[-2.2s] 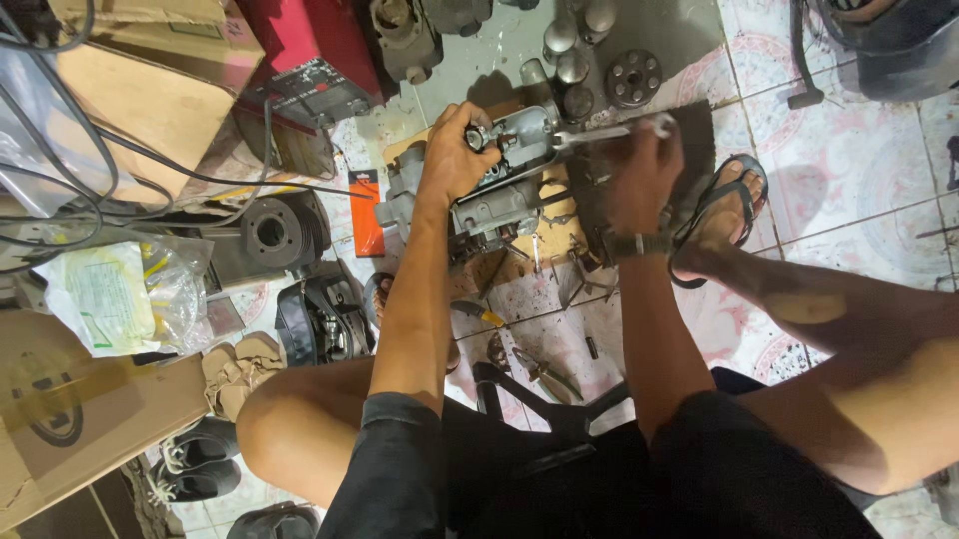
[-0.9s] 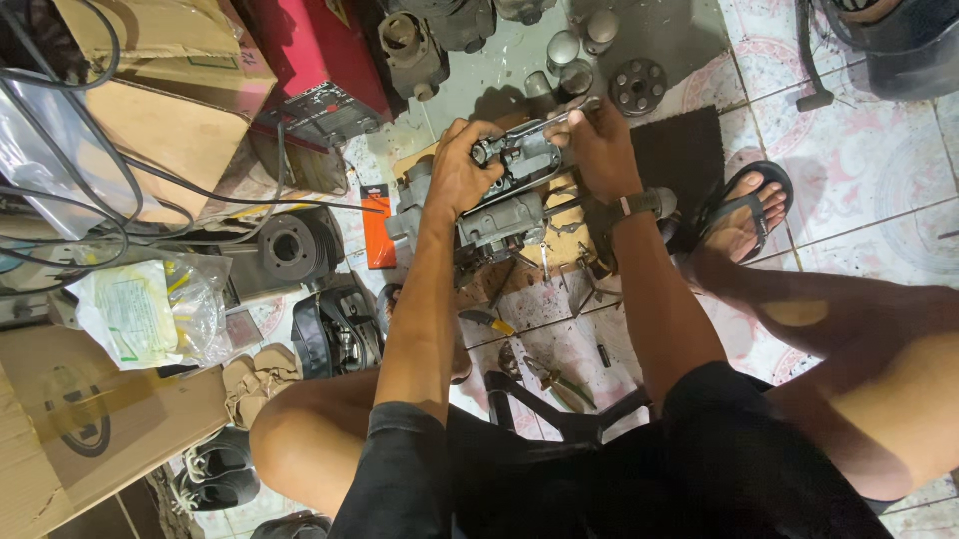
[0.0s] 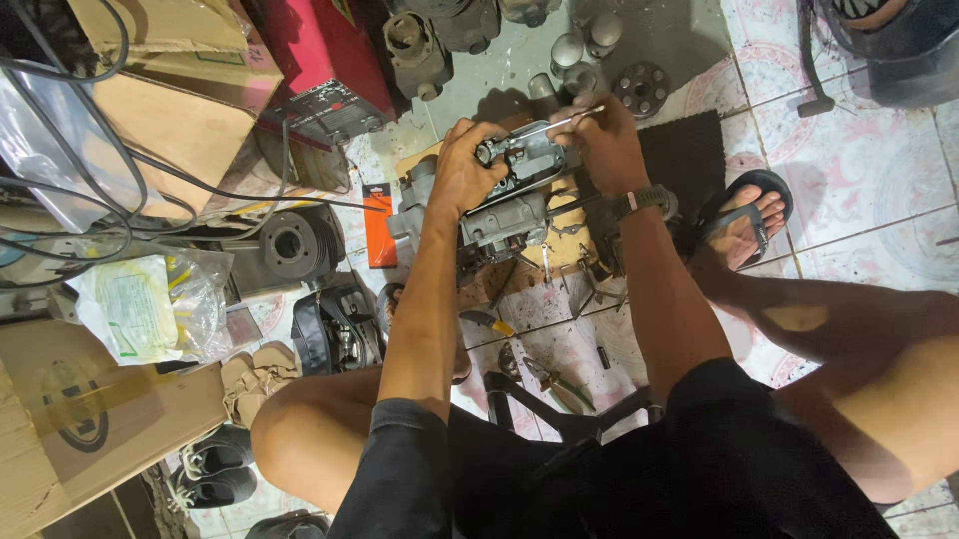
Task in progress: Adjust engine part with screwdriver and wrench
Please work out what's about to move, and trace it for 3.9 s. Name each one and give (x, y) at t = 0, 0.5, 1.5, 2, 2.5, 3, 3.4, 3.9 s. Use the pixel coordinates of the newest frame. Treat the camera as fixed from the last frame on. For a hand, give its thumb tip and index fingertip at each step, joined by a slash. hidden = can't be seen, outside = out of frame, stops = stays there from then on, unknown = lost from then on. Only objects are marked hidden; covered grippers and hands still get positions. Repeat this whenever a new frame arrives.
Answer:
right hand: (576, 118)/(576, 111) (574, 117)/(576, 119) (585, 120)/(594, 110) stops

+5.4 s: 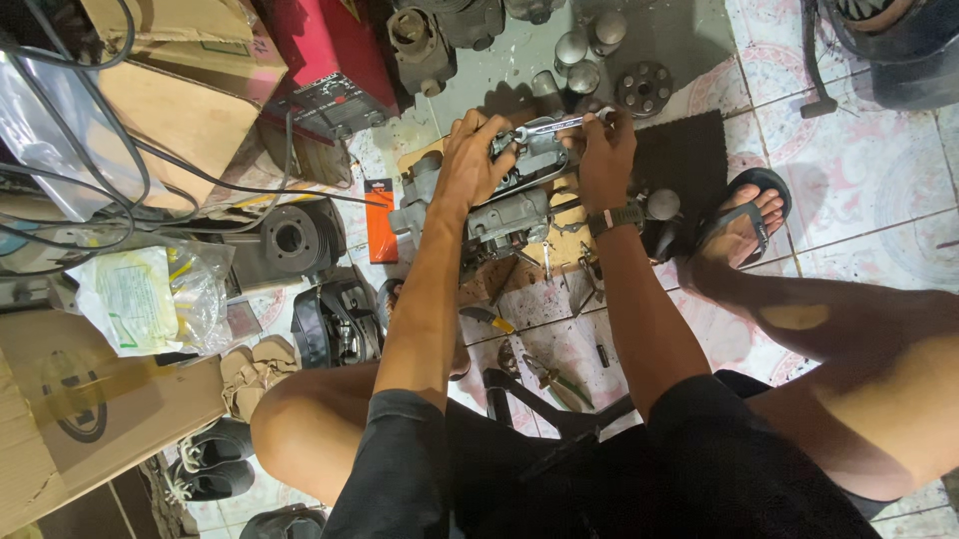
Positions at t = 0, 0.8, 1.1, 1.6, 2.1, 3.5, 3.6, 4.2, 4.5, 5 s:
right hand: (591, 121)/(595, 113) (591, 117)/(595, 109) (579, 114)/(585, 109) (582, 123)/(587, 120) (579, 108)/(577, 113) (582, 118)/(579, 119) (582, 117)/(581, 119) (584, 115)/(580, 124) (578, 105)/(592, 136) (582, 111)/(584, 123)

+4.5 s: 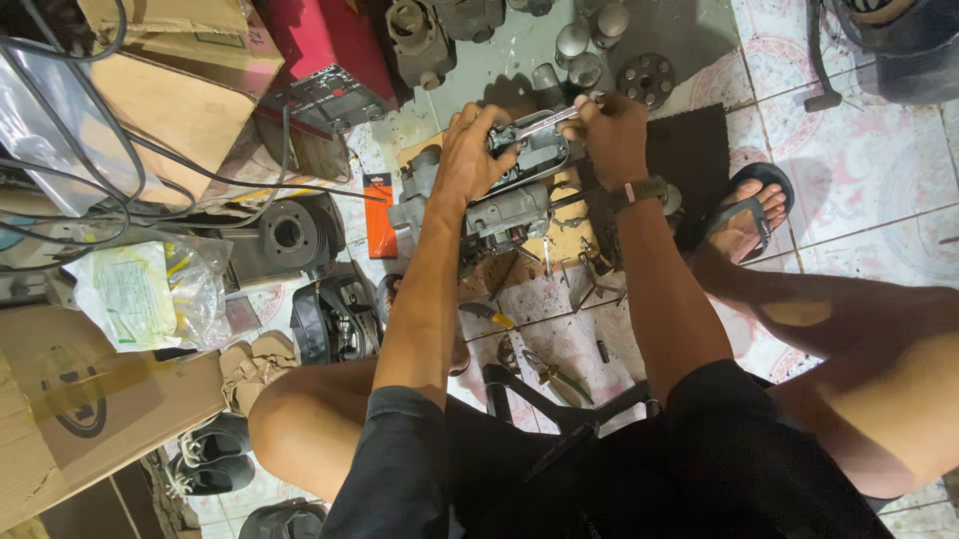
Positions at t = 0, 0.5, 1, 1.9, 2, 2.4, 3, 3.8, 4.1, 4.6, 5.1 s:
right hand: (579, 99)/(592, 131) (582, 105)/(585, 116) (566, 122)/(575, 123) (596, 102)/(586, 104) (595, 102)/(585, 107) (590, 109)/(584, 117) (589, 114)/(583, 116) (591, 98)/(586, 108) (590, 102)/(585, 113) (589, 109)/(581, 115) (584, 102)/(579, 114)

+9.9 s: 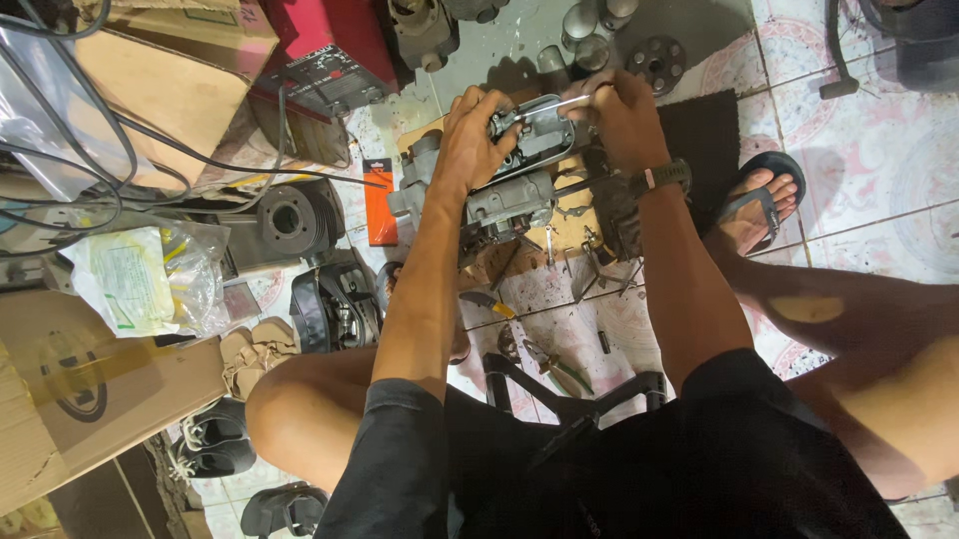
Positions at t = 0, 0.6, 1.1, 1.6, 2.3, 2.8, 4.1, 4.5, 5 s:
right hand: (595, 92)/(586, 104) (586, 79)/(581, 96) (594, 77)/(586, 95) (599, 76)/(589, 100) (597, 97)/(584, 101) (594, 90)/(593, 102) (589, 66)/(597, 101) (593, 82)/(588, 96) (597, 91)/(588, 92)

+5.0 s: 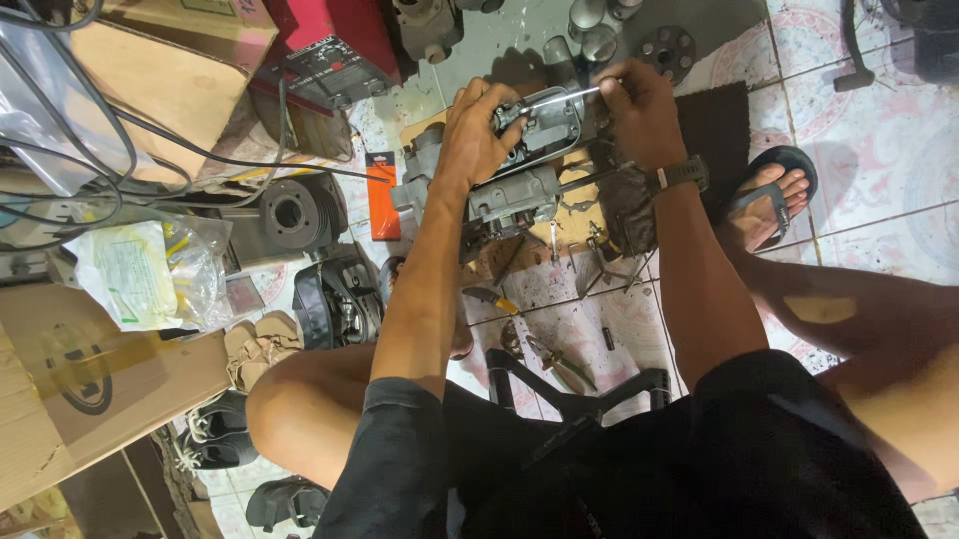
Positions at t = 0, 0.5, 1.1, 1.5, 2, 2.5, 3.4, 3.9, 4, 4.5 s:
silver combination wrench: (571, 96) (570, 99) (569, 98) (569, 96) (564, 96) (562, 92) (561, 98) (559, 129) (557, 127) (549, 121)
right hand: (604, 84)/(595, 85) (599, 84)/(591, 92) (599, 83)/(590, 91) (602, 82)/(593, 92) (600, 74)/(613, 98) (597, 55)/(599, 87) (596, 65)/(596, 104) (575, 125)/(568, 134) (571, 127)/(564, 134) (556, 109)/(560, 120)

